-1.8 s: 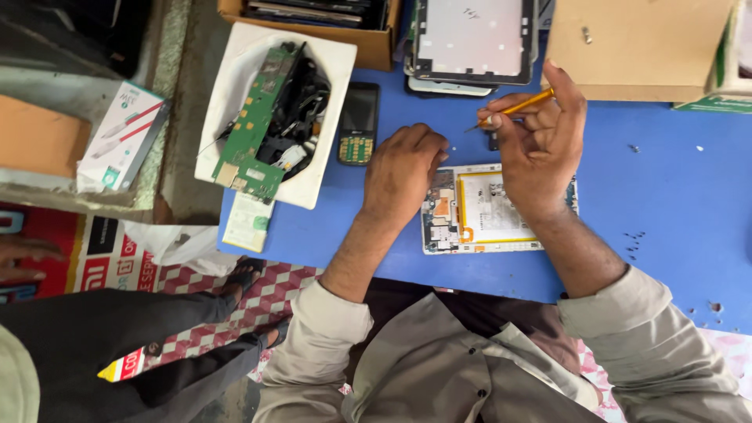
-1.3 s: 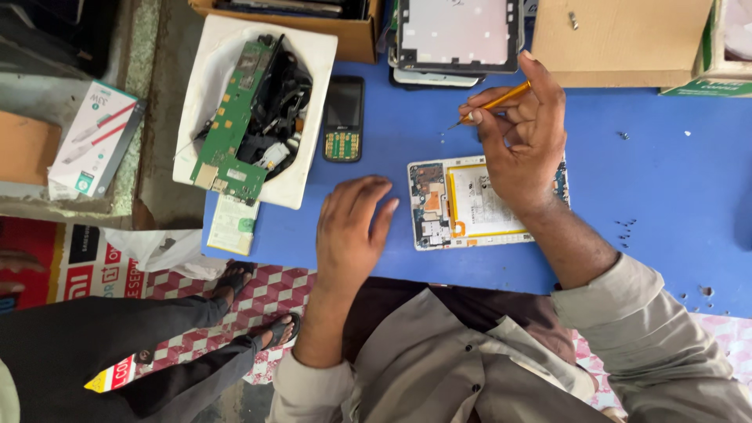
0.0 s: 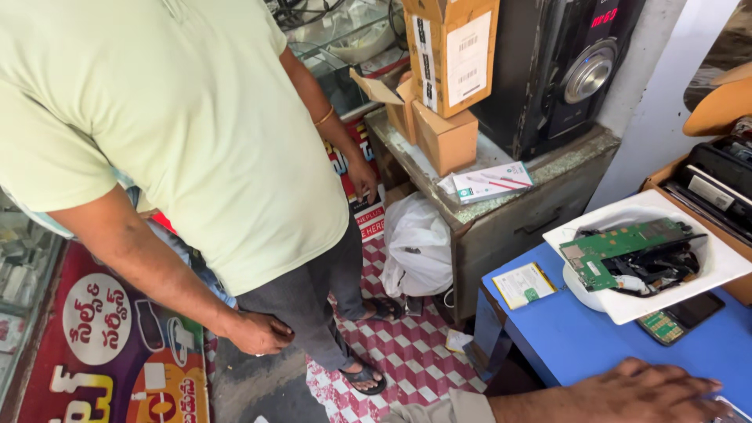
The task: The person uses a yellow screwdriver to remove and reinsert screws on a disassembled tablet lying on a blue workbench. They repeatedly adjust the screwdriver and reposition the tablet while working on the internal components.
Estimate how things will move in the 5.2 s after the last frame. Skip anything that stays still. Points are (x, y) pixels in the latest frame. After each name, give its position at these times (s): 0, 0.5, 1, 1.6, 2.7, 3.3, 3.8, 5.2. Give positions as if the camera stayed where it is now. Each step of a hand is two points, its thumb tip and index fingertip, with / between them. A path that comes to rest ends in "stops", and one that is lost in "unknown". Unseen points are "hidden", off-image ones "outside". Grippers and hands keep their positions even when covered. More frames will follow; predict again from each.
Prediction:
yellow screwdriver: hidden hidden hidden outside outside outside stops
left hand: outside/(710, 409) outside/(730, 417) outside/(708, 378) outside/(728, 394) outside/(729, 392) outside/(727, 390) stops

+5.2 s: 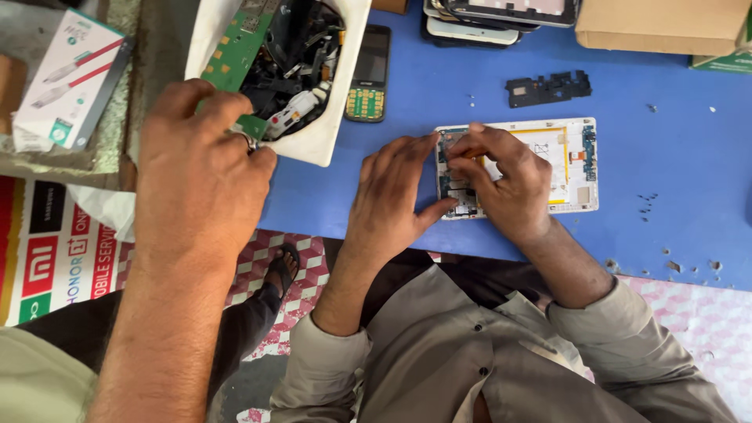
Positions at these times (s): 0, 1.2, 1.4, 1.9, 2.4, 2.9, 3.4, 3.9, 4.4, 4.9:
yellow screwdriver: (464, 150) (470, 147) (481, 146) (492, 139) (492, 139) (473, 144) (475, 141) (490, 135) (485, 137) (477, 137)
left hand: (453, 205)/(432, 137) (434, 171)/(436, 140) (440, 158)/(440, 139) (438, 141)/(436, 138) (433, 140)/(437, 133) (427, 146)/(433, 133) (432, 145)/(432, 135) (441, 160)/(442, 147) stops
right hand: (457, 161)/(477, 126) (465, 158)/(488, 123) (468, 154)/(497, 115) (479, 148)/(510, 104) (479, 147)/(506, 106) (464, 151)/(495, 109) (469, 147)/(492, 108) (480, 140)/(517, 96) (474, 142)/(506, 99) (466, 146)/(483, 112)

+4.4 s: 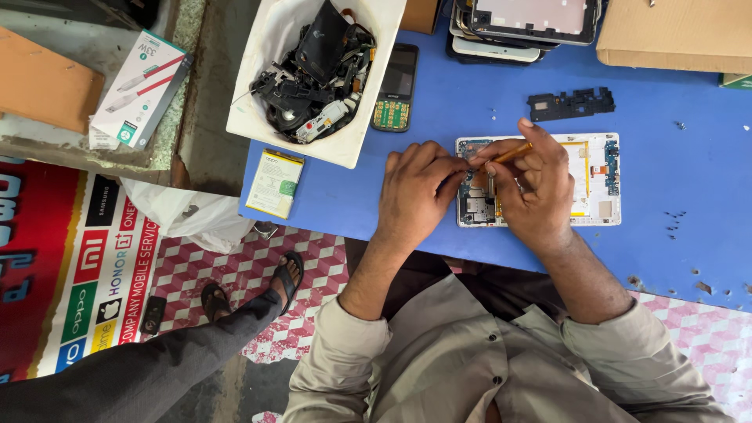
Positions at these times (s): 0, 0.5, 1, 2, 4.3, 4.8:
yellow screwdriver: (503, 157) (496, 158) (505, 145) (552, 155) hidden hidden
left hand: (466, 176)/(463, 168) (465, 177)/(466, 167) (476, 177)/(472, 166) (496, 187)/(489, 165) outside outside
right hand: (494, 162)/(523, 122) (487, 166)/(502, 135) (498, 144)/(497, 134) (538, 165)/(602, 116) unknown

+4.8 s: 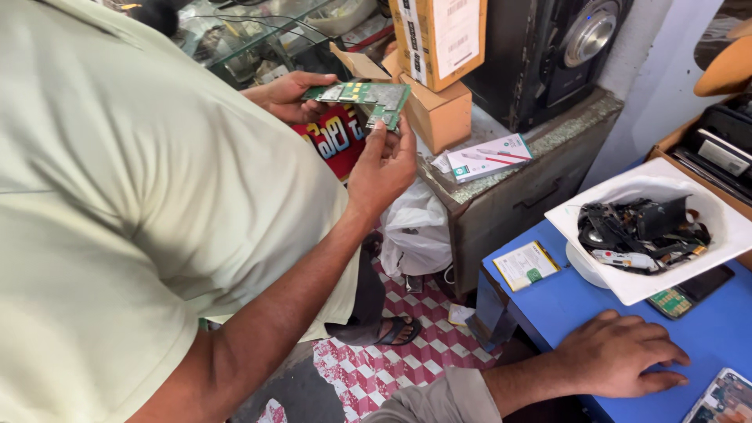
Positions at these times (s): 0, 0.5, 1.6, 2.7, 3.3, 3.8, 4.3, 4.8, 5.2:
yellow screwdriver: hidden outside outside outside outside outside (729, 414) (692, 400) (700, 402)
opened white tablet: (731, 405) (731, 405) outside outside outside outside outside outside outside
left hand: (372, 126)/(391, 113) (660, 362)/(661, 336) outside/(697, 378) outside/(704, 373) outside/(702, 374) outside/(695, 375) outside/(692, 373) outside/(691, 370) outside/(692, 366)

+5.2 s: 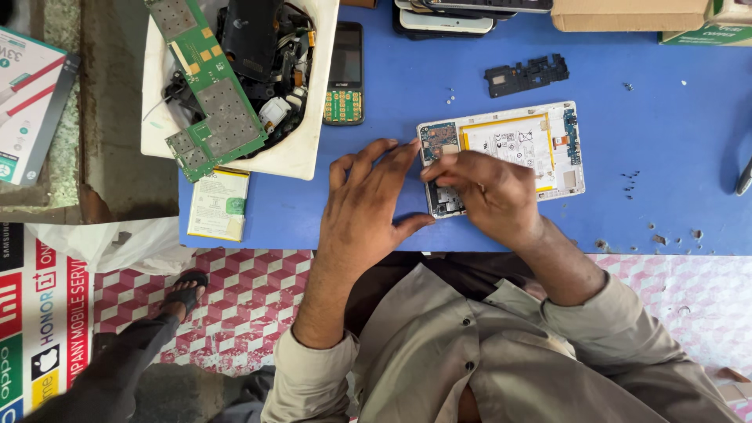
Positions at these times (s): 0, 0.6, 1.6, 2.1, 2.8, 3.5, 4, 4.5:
yellow screwdriver: (437, 177) (440, 170) (447, 171) (448, 167) (455, 167) (500, 139) (540, 133) (556, 150)
left hand: (431, 225)/(413, 145) (430, 225)/(407, 141) (409, 192)/(402, 145) (409, 193)/(405, 149) (413, 192)/(407, 157) (451, 183)/(437, 158) (448, 154)/(443, 143) (461, 95)/(461, 86)
right hand: (445, 173)/(447, 152) (430, 184)/(448, 152) (443, 187)/(453, 153) (438, 174)/(446, 146) (448, 176)/(469, 135) (487, 149)/(543, 93) (518, 141)/(595, 99) (530, 159)/(604, 118)

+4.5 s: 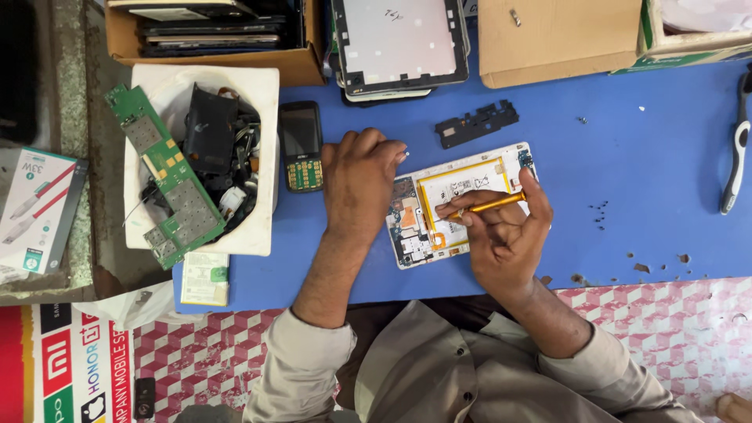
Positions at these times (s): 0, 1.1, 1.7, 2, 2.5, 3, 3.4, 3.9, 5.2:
yellow screwdriver: (488, 206) (441, 247) (414, 271) (403, 275) (391, 281) (391, 280) (396, 279) (383, 285) (388, 284)
left hand: (403, 157)/(402, 149) (387, 271)/(379, 238) (380, 269)/(378, 243) (370, 257)/(369, 238) (362, 256)/(362, 239) (369, 269)/(367, 242) (359, 262)/(365, 241) (354, 261)/(358, 244) (360, 280)/(364, 264)
right hand: (469, 214)/(523, 176) (432, 256)/(462, 221) (404, 272)/(420, 256) (394, 276)/(407, 263) (403, 277)/(394, 287) (400, 275)/(398, 277) (397, 285)/(400, 281) (399, 285)/(395, 292) (400, 280)/(392, 285)

